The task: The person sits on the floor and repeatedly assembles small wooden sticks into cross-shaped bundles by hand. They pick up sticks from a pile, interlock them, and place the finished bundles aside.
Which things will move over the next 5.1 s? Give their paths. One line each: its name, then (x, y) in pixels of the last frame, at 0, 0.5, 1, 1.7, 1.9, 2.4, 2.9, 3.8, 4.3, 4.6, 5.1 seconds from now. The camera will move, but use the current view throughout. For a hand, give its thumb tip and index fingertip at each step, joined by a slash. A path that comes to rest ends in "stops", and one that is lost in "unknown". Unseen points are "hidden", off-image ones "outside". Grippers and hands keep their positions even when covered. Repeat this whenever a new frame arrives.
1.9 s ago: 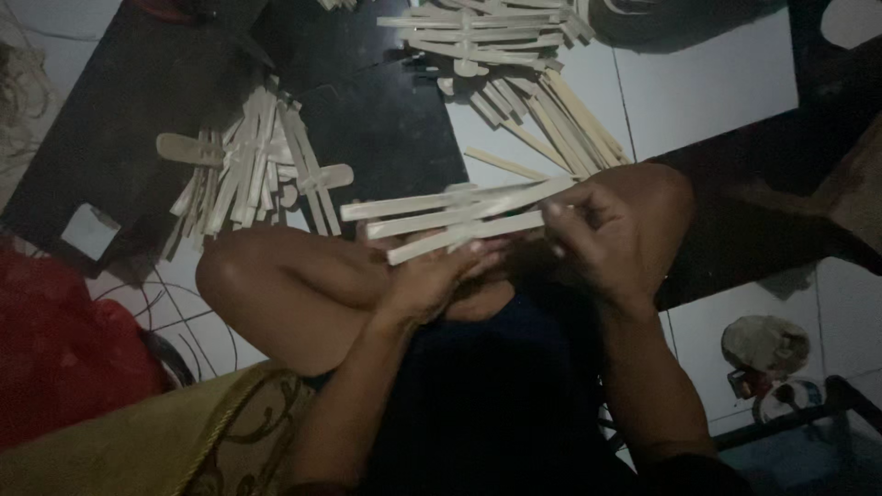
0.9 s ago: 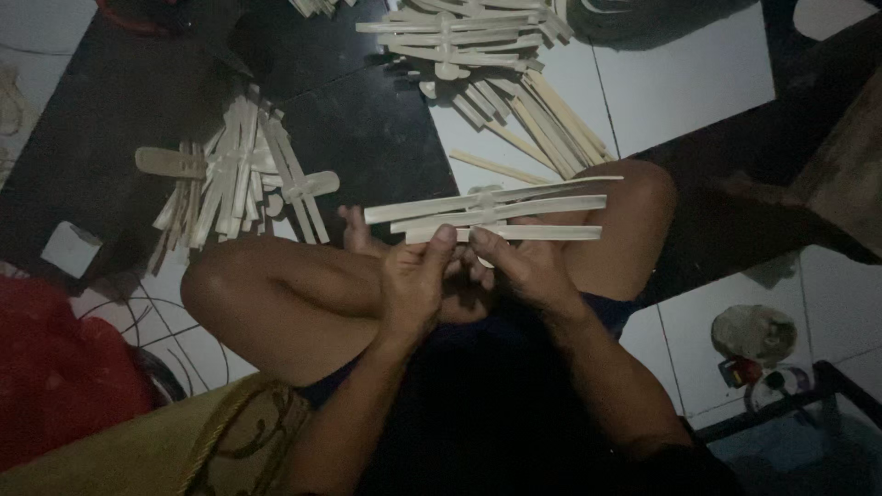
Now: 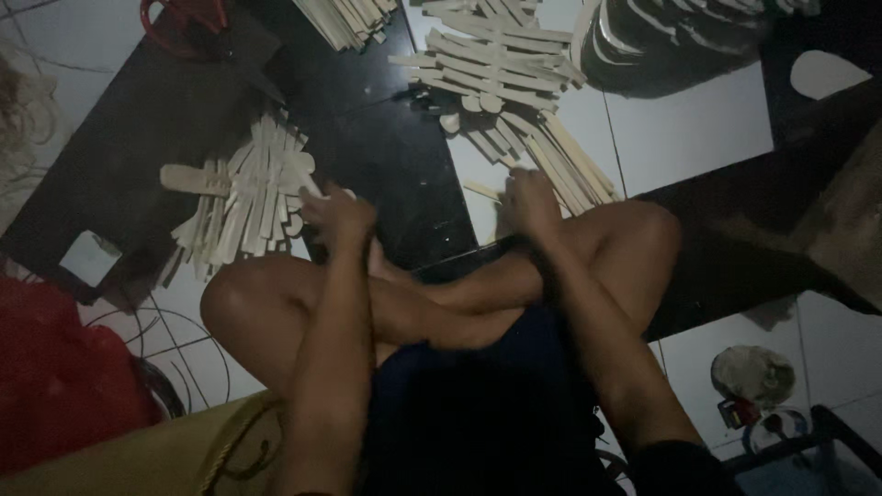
wooden cross-shaped stick bundle: (309, 186) (352, 162) (464, 209) (464, 219) (463, 215) (471, 226) (484, 235) (484, 232) (508, 242) (516, 243) (503, 245)
thin wooden strip: (485, 192) (499, 208) (517, 230) (558, 247) (551, 247) (511, 247) (526, 253) (515, 244) (526, 269) (519, 264) (514, 262)
left hand: (361, 204)/(328, 186) (359, 173)/(345, 136) (432, 227)/(437, 204) (472, 240)/(469, 219) (468, 242)/(467, 224) (470, 250)/(469, 229) (482, 259)/(472, 237) (471, 258)/(477, 232) (485, 258)/(488, 245) stops
right hand: (500, 192)/(513, 172) (501, 190)/(506, 176) (491, 210)/(482, 214) (499, 252)/(494, 228) (491, 254)/(491, 231) (503, 253)/(506, 240) (501, 259)/(502, 250) (493, 253)/(493, 223) (501, 261)/(495, 235) (499, 265)/(495, 242) (499, 262)/(496, 251)

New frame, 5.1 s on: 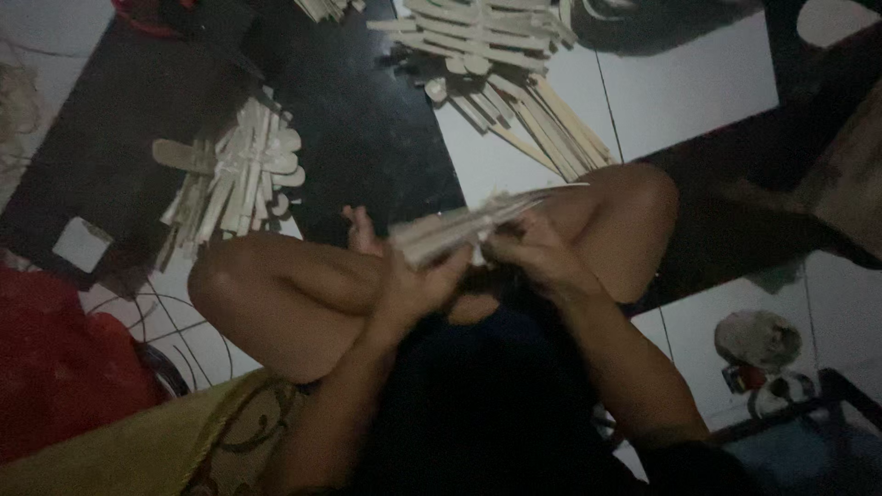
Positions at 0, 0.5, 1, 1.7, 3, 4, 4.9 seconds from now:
wooden cross-shaped stick bundle: (485, 222) (476, 219) (470, 204) (487, 317) (471, 203) (481, 211) (473, 213)
thin wooden strip: (502, 241) (498, 239) (488, 228) hidden (542, 237) (560, 239) (549, 232)
left hand: (472, 243)/(472, 222) (468, 247)/(468, 225) (460, 229)/(459, 218) (472, 337)/(472, 336) (463, 235)/(459, 226) (468, 254)/(459, 228) (464, 237)/(466, 230)
right hand: (487, 241)/(484, 231) (499, 242)/(495, 228) (489, 232)/(485, 220) (499, 344)/(500, 337) (509, 266)/(536, 254) (505, 250)/(487, 248) (492, 248)/(477, 252)

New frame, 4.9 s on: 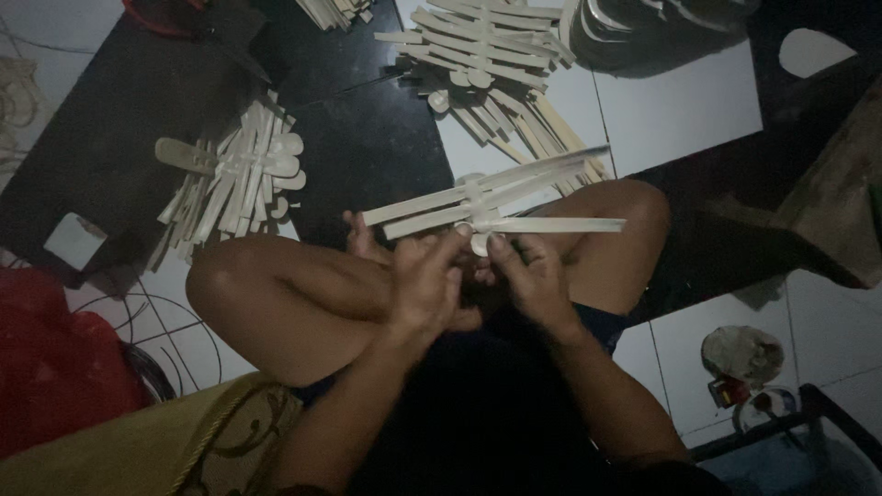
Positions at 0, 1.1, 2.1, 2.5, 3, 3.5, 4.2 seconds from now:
wooden cross-shaped stick bundle: (475, 204) (481, 212) (513, 211) (473, 199) (465, 210) (448, 189) (472, 54)
thin wooden strip: (549, 225) (557, 219) (528, 234) (488, 219) (475, 229) (449, 212) hidden
left hand: (466, 227)/(468, 220) (467, 238)/(466, 229) (435, 243)/(435, 229) (463, 236)/(477, 219) (460, 237)/(458, 212) (449, 208)/(447, 193) (301, 174)/(265, 149)
right hand: (493, 239)/(478, 243) (506, 233)/(493, 225) (511, 229)/(505, 201) (514, 218)/(498, 220) (506, 219)/(485, 219) (489, 215)/(468, 219) (518, 169)/(521, 160)

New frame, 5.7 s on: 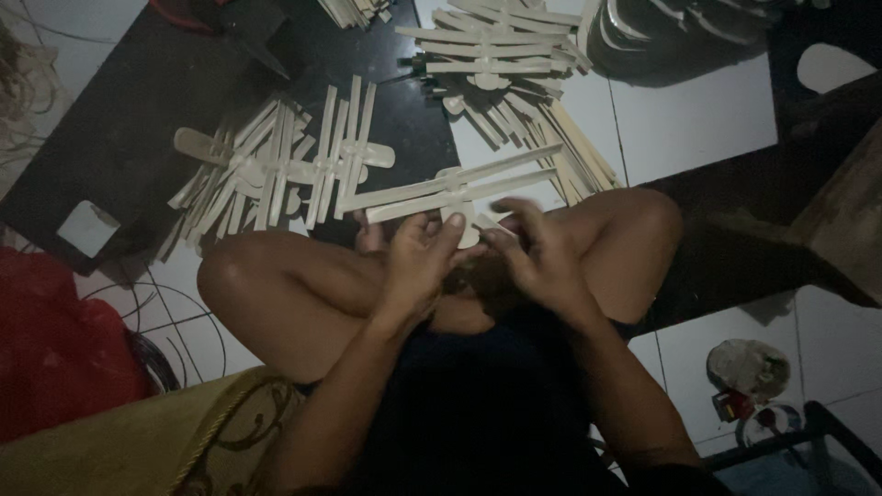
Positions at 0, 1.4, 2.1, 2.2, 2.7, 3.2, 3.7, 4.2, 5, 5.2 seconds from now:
wooden cross-shaped stick bundle: (458, 190) (481, 214) (488, 226) (487, 226) (484, 223) (505, 225) stops
thin wooden strip: (493, 225) (521, 241) (512, 244) (516, 247) (519, 247) (521, 251) (522, 255) (522, 244) hidden hidden
left hand: (457, 217)/(465, 204) (481, 240)/(490, 225) (486, 253)/(484, 241) (484, 253)/(480, 240) (484, 250)/(485, 229) (488, 245)/(487, 234) (488, 250)/(489, 232) (484, 243)/(481, 239) (480, 246)/(477, 226) (485, 254)/(487, 238)
right hand: (494, 236)/(497, 209) (502, 244)/(496, 235) (500, 245)/(495, 235) (502, 243)/(509, 229) (504, 250)/(504, 239) (507, 250)/(499, 228) (501, 251)/(495, 228) (511, 244)/(508, 216) (500, 245)/(499, 216) (496, 239)/(492, 230)

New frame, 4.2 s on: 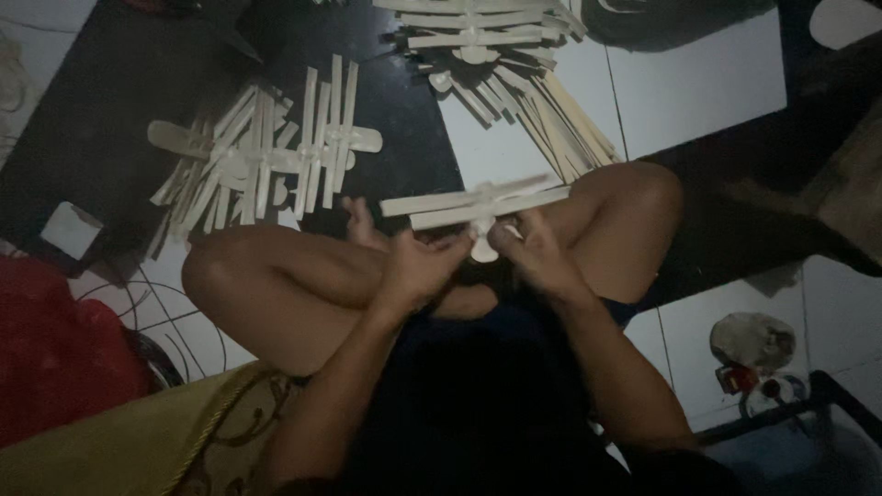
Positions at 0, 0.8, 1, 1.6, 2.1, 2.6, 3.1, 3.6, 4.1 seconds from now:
wooden cross-shaped stick bundle: (482, 207) (487, 209) (486, 211) (530, 208) (505, 229) (468, 213) (457, 210) (441, 202) (438, 171)
thin wooden strip: (507, 230) hidden hidden (479, 216) (463, 247) (431, 227) (423, 227) (427, 225) (437, 191)
left hand: (468, 231)/(465, 227) (462, 235)/(458, 215) (467, 244)/(468, 227) (432, 232)/(429, 224) (442, 234)/(441, 234) (463, 241)/(475, 226) (448, 233)/(454, 208) (443, 213)/(451, 200) (432, 191)/(427, 177)
right hand: (495, 231)/(492, 201) (483, 233)/(482, 202) (479, 227)/(475, 216) (519, 215)/(508, 206) (490, 240)/(483, 226) (488, 238)/(481, 218) (509, 239)/(500, 219) (496, 228)/(488, 212) (502, 181)/(497, 175)

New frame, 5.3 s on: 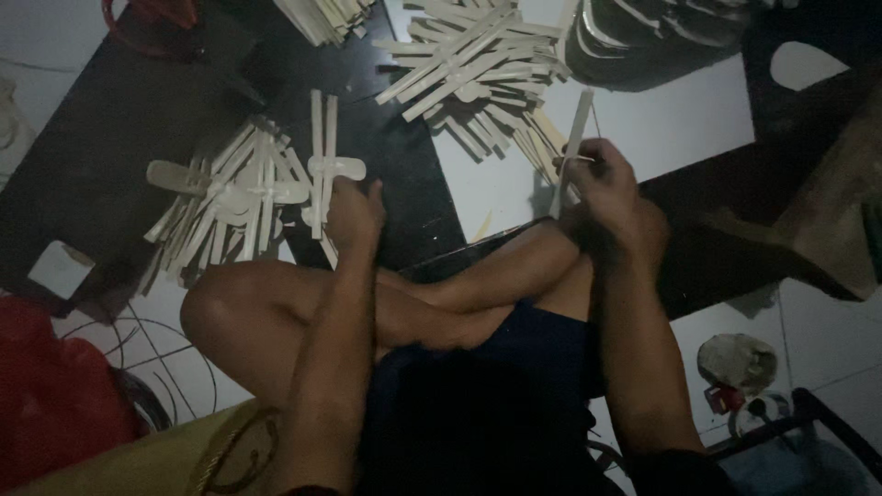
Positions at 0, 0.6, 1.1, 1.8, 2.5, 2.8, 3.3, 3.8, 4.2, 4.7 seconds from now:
wooden cross-shaped stick bundle: (325, 165) (328, 168) (355, 161) (441, 216) (457, 238) (456, 240) (464, 226) (476, 260) (480, 251) (482, 230)
thin wooden strip: (572, 152) (523, 283) (550, 260) (541, 262) (529, 264) (490, 264) (503, 259) (527, 275) (510, 261) (512, 256)
left hand: (377, 186)/(349, 186) (351, 190)/(311, 182) (351, 183)/(331, 161) (447, 241)/(450, 227) (468, 256)/(471, 239) (472, 258)/(472, 239) (465, 257)/(468, 243) (484, 278)/(490, 263) (476, 265)/(479, 240) (472, 262)/(473, 242)
right hand: (570, 164)/(575, 147) (530, 288)/(525, 276) (538, 255)/(536, 239) (499, 258)/(487, 235) (488, 274)/(483, 251) (491, 271)/(488, 252) (505, 264)/(502, 252) (501, 274)/(494, 266) (496, 262)/(489, 253) (496, 261)/(496, 242)

